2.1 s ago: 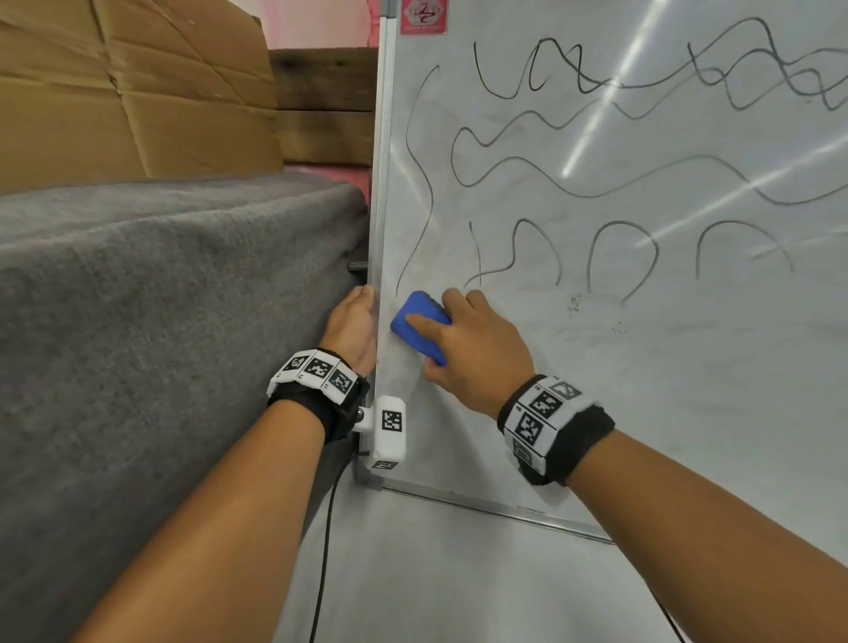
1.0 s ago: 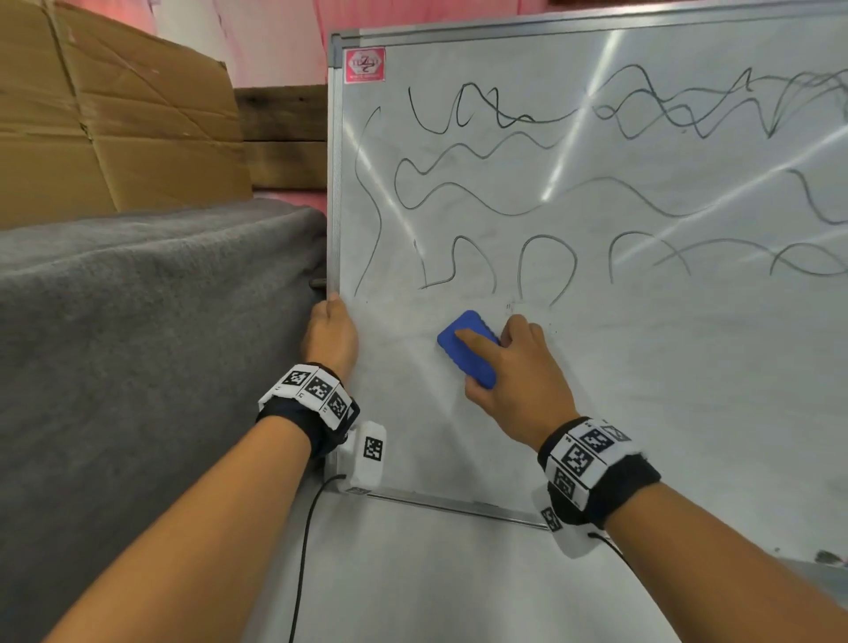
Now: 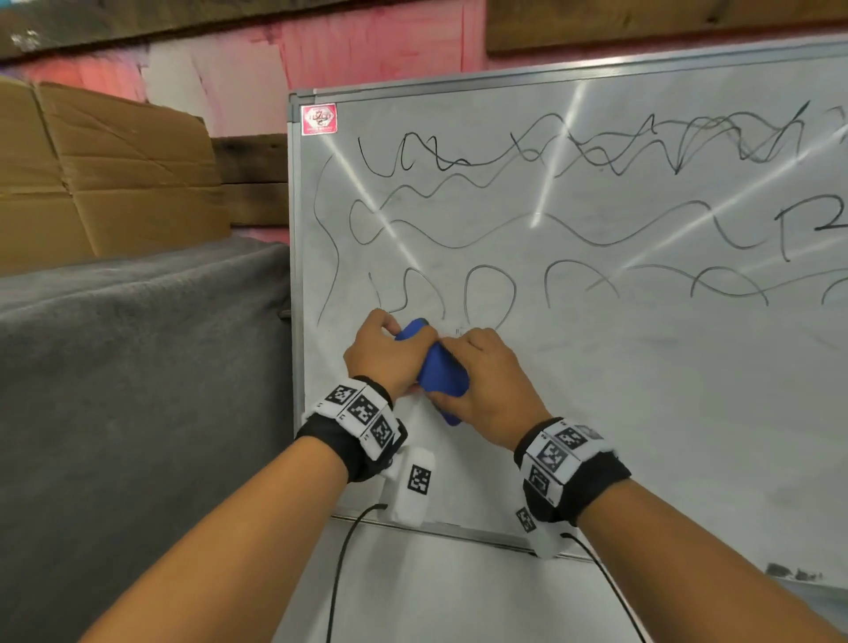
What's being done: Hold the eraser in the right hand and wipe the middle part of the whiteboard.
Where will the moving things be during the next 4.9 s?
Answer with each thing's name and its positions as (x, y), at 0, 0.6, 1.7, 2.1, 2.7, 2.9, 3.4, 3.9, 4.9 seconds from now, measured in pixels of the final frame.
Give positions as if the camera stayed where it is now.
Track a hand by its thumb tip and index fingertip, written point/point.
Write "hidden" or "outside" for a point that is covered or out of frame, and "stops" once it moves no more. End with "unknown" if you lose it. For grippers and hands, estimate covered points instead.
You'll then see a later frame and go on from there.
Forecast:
blue whiteboard eraser: (436, 370) (331, 343) (323, 350) (319, 349) (323, 341) (327, 325) (369, 344) (376, 330) (367, 315)
left hand: (436, 327)/(405, 332) (347, 301)/(321, 293) (341, 327)/(309, 301) (337, 330)/(307, 301) (343, 323)/(310, 295) (346, 307)/(314, 279) (385, 315)/(350, 293) (395, 306)/(360, 280) (386, 315)/(365, 270)
right hand: (430, 393)/(439, 351) (427, 169)/(441, 136) (433, 115)/(486, 64) stops

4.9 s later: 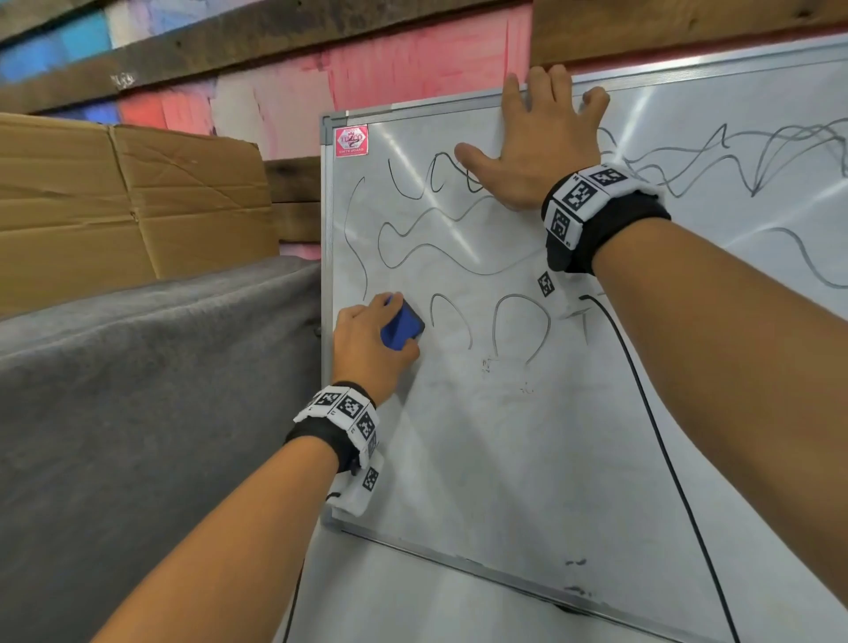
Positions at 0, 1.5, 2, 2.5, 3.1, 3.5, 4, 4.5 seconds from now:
blue whiteboard eraser: (394, 341) (446, 367) (460, 405) (485, 412) (482, 346) (498, 342) (500, 340) (517, 343)
left hand: (412, 342)/(393, 295) (470, 352)/(440, 309) (485, 390)/(463, 353) (511, 397)/(489, 362) (507, 321)/(478, 287) (525, 313)/(491, 282) (526, 329)/(501, 283) (545, 333)/(514, 294)
right hand: (464, 146)/(519, 80) (465, 150)/(518, 82) (469, 153)/(520, 84) (469, 153)/(518, 82) (471, 152)/(518, 80) (471, 153)/(516, 81) (514, 129)/(555, 96) (562, 116)/(608, 89)

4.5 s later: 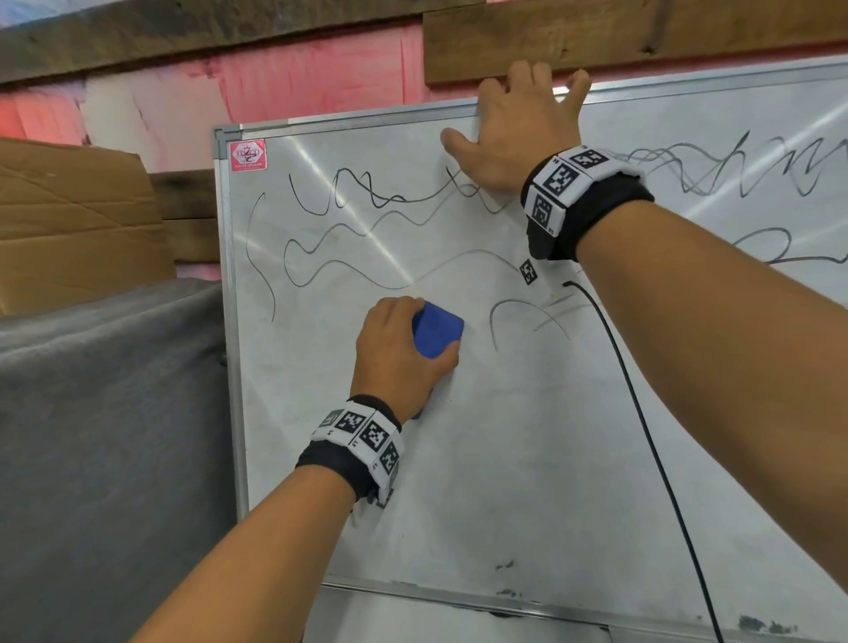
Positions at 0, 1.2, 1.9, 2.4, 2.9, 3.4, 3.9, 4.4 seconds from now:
blue whiteboard eraser: (429, 354) (444, 412) (442, 398) (479, 407) (478, 393) (511, 394) (519, 367) (561, 347)
left hand: (455, 342)/(423, 306) (474, 398)/(441, 375) (469, 376)/(432, 358) (499, 365)/(445, 363) (488, 351)/(441, 364) (449, 368)/(442, 312) (460, 398)/(448, 313) (483, 406)/(475, 320)
right hand: (452, 132)/(493, 107) (465, 156)/(494, 111) (472, 167)/(496, 108) (475, 440)/(490, 379) (465, 439)/(498, 381) (516, 437)/(518, 386) (516, 412)/(522, 358) (549, 393)/(569, 338)

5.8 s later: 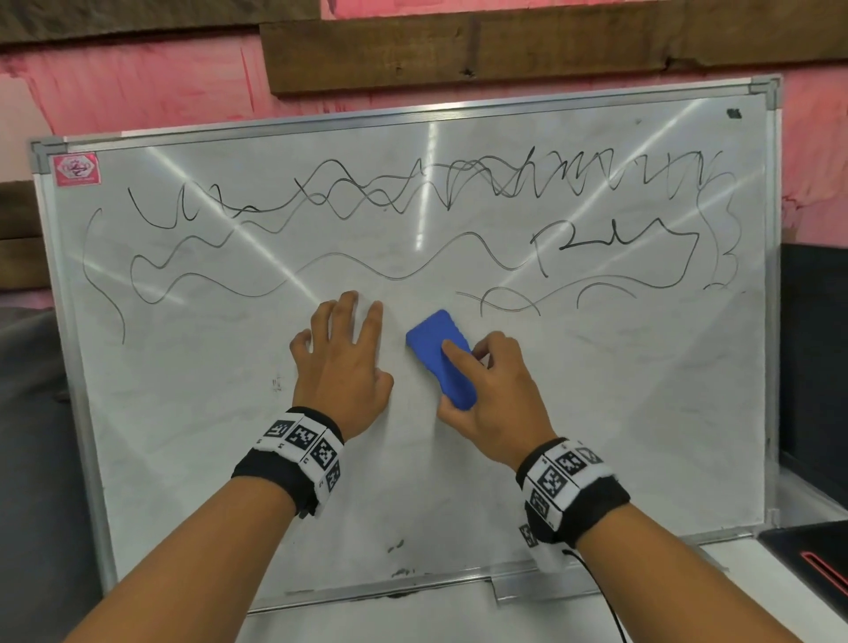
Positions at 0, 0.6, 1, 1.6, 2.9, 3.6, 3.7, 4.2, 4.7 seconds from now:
blue whiteboard eraser: (447, 359) (492, 322) (528, 320) (572, 340) (635, 330) (681, 324) (703, 335) (743, 314) (718, 307)
left hand: (374, 377)/(372, 311) (416, 375)/(419, 319) (450, 369)/(450, 314) (469, 391)/(463, 310) (538, 377)/(530, 310) (562, 378)/(555, 316) stops
right hand: (444, 401)/(450, 349) (482, 358)/(498, 310) (512, 354)/(534, 310) (556, 372)/(575, 330) (620, 358)/(641, 317) (664, 347)/(695, 308) (681, 354)/(711, 317) (722, 323)/(761, 294) (696, 315)/(732, 285)

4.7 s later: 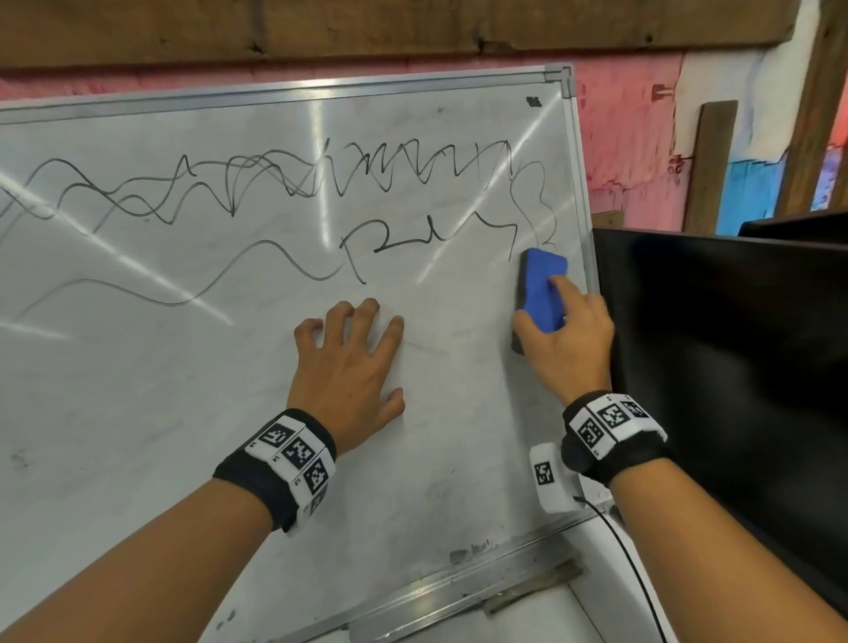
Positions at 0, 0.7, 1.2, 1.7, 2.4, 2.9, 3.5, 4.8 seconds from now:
blue whiteboard eraser: (541, 300) (543, 293) (533, 288) (555, 273) (512, 262) (513, 292) (499, 285) (431, 262)
left hand: (397, 394)/(385, 327) (392, 396)/(384, 325) (382, 398)/(378, 330) (374, 394)/(371, 326) (355, 403)/(350, 336) (334, 405)/(326, 338) (300, 406)/(291, 338) (268, 415)/(255, 347)
right hand: (521, 310)/(553, 276) (527, 310)/(554, 268) (515, 304)/(541, 262) (539, 285)/(563, 250) (494, 278)/(521, 236) (494, 307)/(524, 267) (481, 294)/(512, 260) (409, 278)/(440, 236)

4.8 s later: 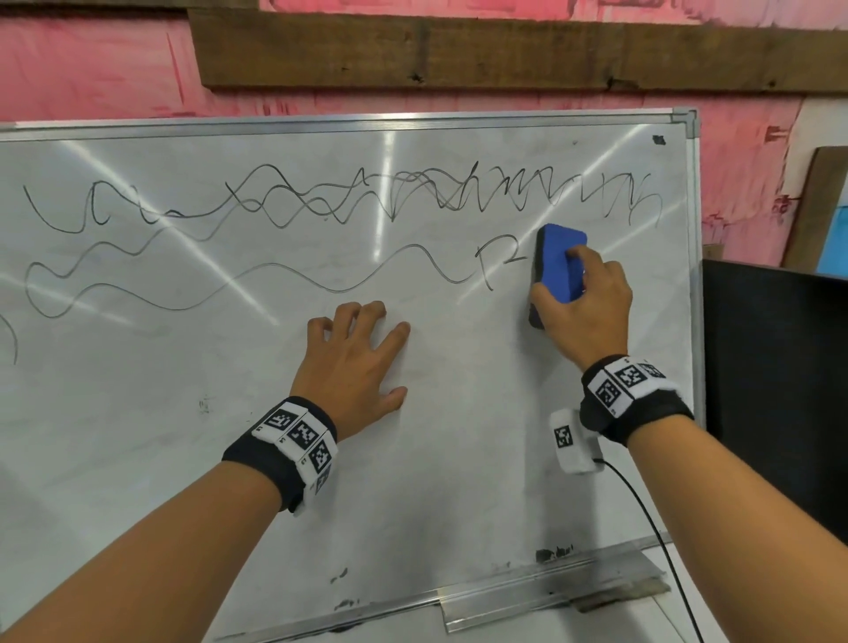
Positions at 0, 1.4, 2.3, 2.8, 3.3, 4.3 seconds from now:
blue whiteboard eraser: (559, 274) (489, 288) (412, 292) (356, 338) (343, 316) (234, 332)
left hand: (400, 394)/(394, 333) (359, 409)/(351, 344) (304, 413)/(289, 344) (259, 418)/(237, 348) (218, 424)/(188, 353) (65, 391)/(8, 344)
right hand: (538, 287)/(569, 252) (471, 306)/(496, 260) (392, 312)/(417, 262) (339, 369)/(359, 314) (319, 341)/(347, 289) (210, 365)/(236, 309)

